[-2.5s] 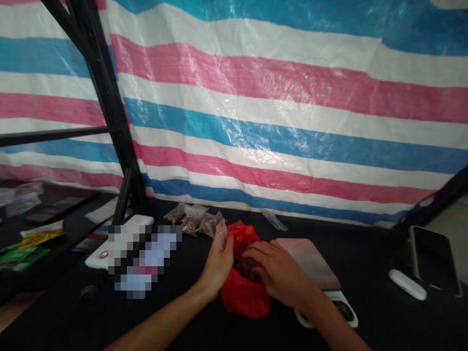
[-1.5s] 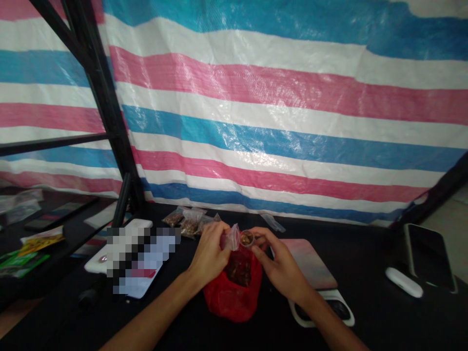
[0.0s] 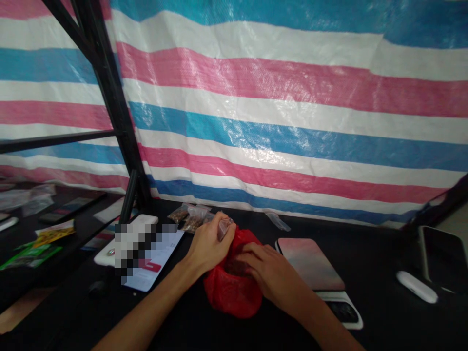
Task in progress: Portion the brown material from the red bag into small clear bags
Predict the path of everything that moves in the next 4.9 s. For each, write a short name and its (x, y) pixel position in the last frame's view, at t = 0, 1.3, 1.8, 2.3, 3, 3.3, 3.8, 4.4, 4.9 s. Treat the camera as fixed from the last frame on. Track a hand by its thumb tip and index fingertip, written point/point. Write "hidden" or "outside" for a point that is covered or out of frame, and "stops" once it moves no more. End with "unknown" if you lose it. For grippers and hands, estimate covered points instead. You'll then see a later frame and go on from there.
red plastic bag of brown material: (234, 279) (250, 248) (251, 249) (251, 252) (251, 257) (251, 257) (251, 257) (246, 255) (246, 255)
small clear scoop cup: (237, 265) (254, 253) (252, 255) (250, 255) (253, 240) (246, 243) (255, 244) (251, 258) (246, 254)
small clear zip bag: (224, 228) hidden (226, 231) (231, 236) (237, 242) (237, 247) (228, 238) (223, 234) (225, 234)
right hand: (249, 267)/(234, 261) (260, 259)/(250, 252) (256, 260)/(248, 249) (252, 261)/(244, 247) (254, 247)/(247, 233) (255, 248)/(242, 237) (263, 249)/(252, 238) (259, 265)/(248, 256) (253, 260)/(244, 250)

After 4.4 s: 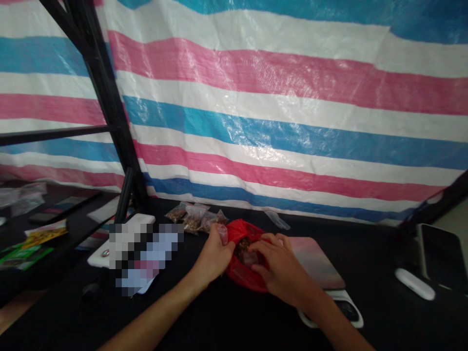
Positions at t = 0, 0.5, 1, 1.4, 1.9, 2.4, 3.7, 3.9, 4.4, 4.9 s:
red plastic bag of brown material: (246, 254) (246, 255) (253, 267) (253, 267) (251, 258) (249, 249) stops
small clear scoop cup: (250, 257) (245, 253) (246, 242) (250, 237) (251, 257) (261, 242) (253, 252) (248, 251) (245, 254) (244, 244)
small clear zip bag: (222, 233) (224, 234) (236, 247) (236, 245) (231, 243) (227, 240) (227, 240) (226, 238) (224, 237) (222, 232)
left hand: (235, 241)/(228, 230) (232, 239)/(231, 232) (241, 248)/(247, 243) (241, 245)/(245, 241) unknown
right hand: (259, 264)/(247, 255) (252, 259)/(243, 249) (255, 247)/(245, 232) (256, 245)/(252, 230) (260, 263)/(250, 254) (271, 249)/(258, 237) (262, 254)/(247, 247) (258, 256)/(246, 248) (252, 261)/(242, 249) (249, 252)/(246, 239)

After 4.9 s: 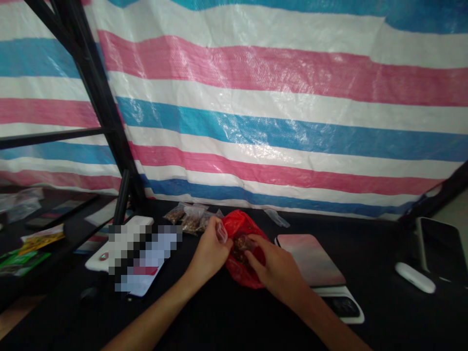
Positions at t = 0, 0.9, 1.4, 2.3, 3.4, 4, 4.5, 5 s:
red plastic bag of brown material: (246, 250) (249, 261) stops
small clear zip bag: (222, 232) (234, 246) (234, 248) (222, 232) (308, 253) (306, 256) (303, 255) (303, 249)
left hand: (228, 240)/(227, 230) (243, 249)/(248, 239) (242, 248)/(246, 244) (226, 229)/(228, 223) (248, 248)/(249, 244) (231, 232)/(236, 232) (226, 229)/(230, 230) (231, 233)/(237, 236)
right hand: (249, 252)/(246, 239) (250, 251)/(241, 235) (252, 248)/(239, 238) (250, 254)/(243, 236) (297, 228)/(294, 229) (296, 234)/(288, 231) (303, 256)/(293, 228) (300, 259)/(291, 235)

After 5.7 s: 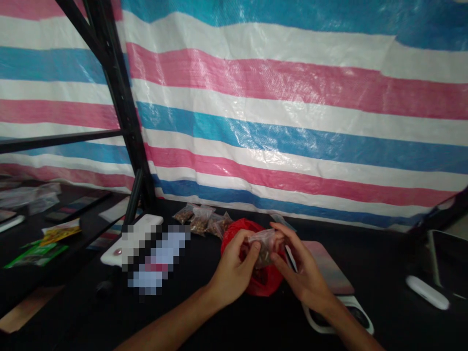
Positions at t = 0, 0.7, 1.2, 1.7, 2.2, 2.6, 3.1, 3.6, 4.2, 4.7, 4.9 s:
small clear zip bag: (264, 248) (261, 252) (264, 257) (264, 260) (276, 231) (235, 222) stops
small clear zip bag: (280, 220) (280, 220) (280, 220) (280, 220) (280, 220) (280, 220) (279, 215) (236, 232) (247, 240) (235, 232) (234, 238)
left hand: (261, 242)/(262, 243) (255, 239)/(259, 243) (262, 245)/(263, 249) (266, 250)/(265, 258) (244, 236)/(250, 229) (248, 251)/(251, 253) (248, 240)/(252, 240) (247, 228)/(244, 215) (258, 241)/(258, 227) (246, 226)/(249, 228) (246, 242)/(234, 230)
right hand: (271, 250)/(270, 227) (272, 242)/(274, 249) (270, 245)/(268, 251) (266, 251)/(267, 258) (284, 223)/(284, 223) (245, 211)/(245, 218) (282, 217)/(277, 211) (249, 248)/(241, 244) (258, 246)/(251, 238) (261, 247)/(254, 240) (265, 253)/(255, 245)

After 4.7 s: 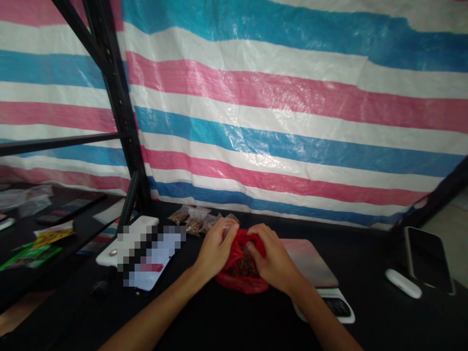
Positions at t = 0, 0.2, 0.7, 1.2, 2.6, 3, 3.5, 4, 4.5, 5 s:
red plastic bag of brown material: (243, 263) (249, 262) (249, 261) (252, 249) stops
small clear scoop cup: (249, 248) (250, 248) (255, 246) (256, 240) (257, 255) (251, 252) (247, 247) (251, 231) (250, 239) (250, 238)
small clear zip bag: (227, 230) (227, 236) (224, 233) (221, 229) (228, 236) (228, 237) (221, 226) (236, 237) stops
left hand: (238, 225)/(240, 228) (238, 241)/(227, 230) (224, 252)/(224, 239) (230, 234)/(228, 223) (237, 242)/(234, 231) (241, 239)/(239, 235) (230, 225)/(225, 217) (242, 238)/(243, 224) (238, 241)/(240, 233) (250, 242)/(247, 224)
right hand: (252, 245)/(246, 238) (256, 251)/(247, 244) (267, 248)/(253, 238) (271, 240)/(257, 230) (263, 258)/(257, 250) (257, 259)/(251, 252) (255, 249)/(250, 243) (256, 238)/(252, 227) (247, 249)/(245, 238) (250, 244)/(250, 235)

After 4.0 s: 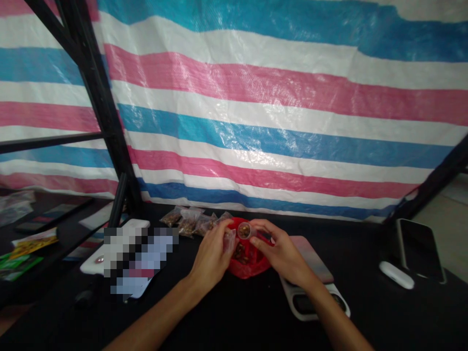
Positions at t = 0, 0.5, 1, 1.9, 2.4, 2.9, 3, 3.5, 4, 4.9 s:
small clear scoop cup: (245, 231) (244, 240) (244, 238) (242, 242) (238, 242) (242, 238) (250, 230) (244, 246) (248, 246) (254, 256)
small clear zip bag: (229, 238) (228, 240) (229, 238) (231, 242) (231, 245) (233, 244) (229, 236) (209, 222) (220, 241) (216, 235)
left hand: (237, 239)/(237, 224) (232, 242)/(234, 233) (244, 242)/(241, 223) (232, 246)/(239, 225) (247, 248)/(246, 231) (243, 245)/(244, 227) (235, 237)/(234, 222) (217, 218)/(209, 207) (225, 250)/(226, 237) (233, 243)/(225, 227)
right hand: (250, 238)/(246, 227) (241, 250)/(239, 239) (244, 245)/(244, 235) (239, 252)/(242, 241) (250, 243)/(236, 235) (251, 241)/(241, 234) (255, 236)/(247, 227) (254, 248)/(240, 247) (260, 250)/(245, 241) (266, 264)/(251, 257)

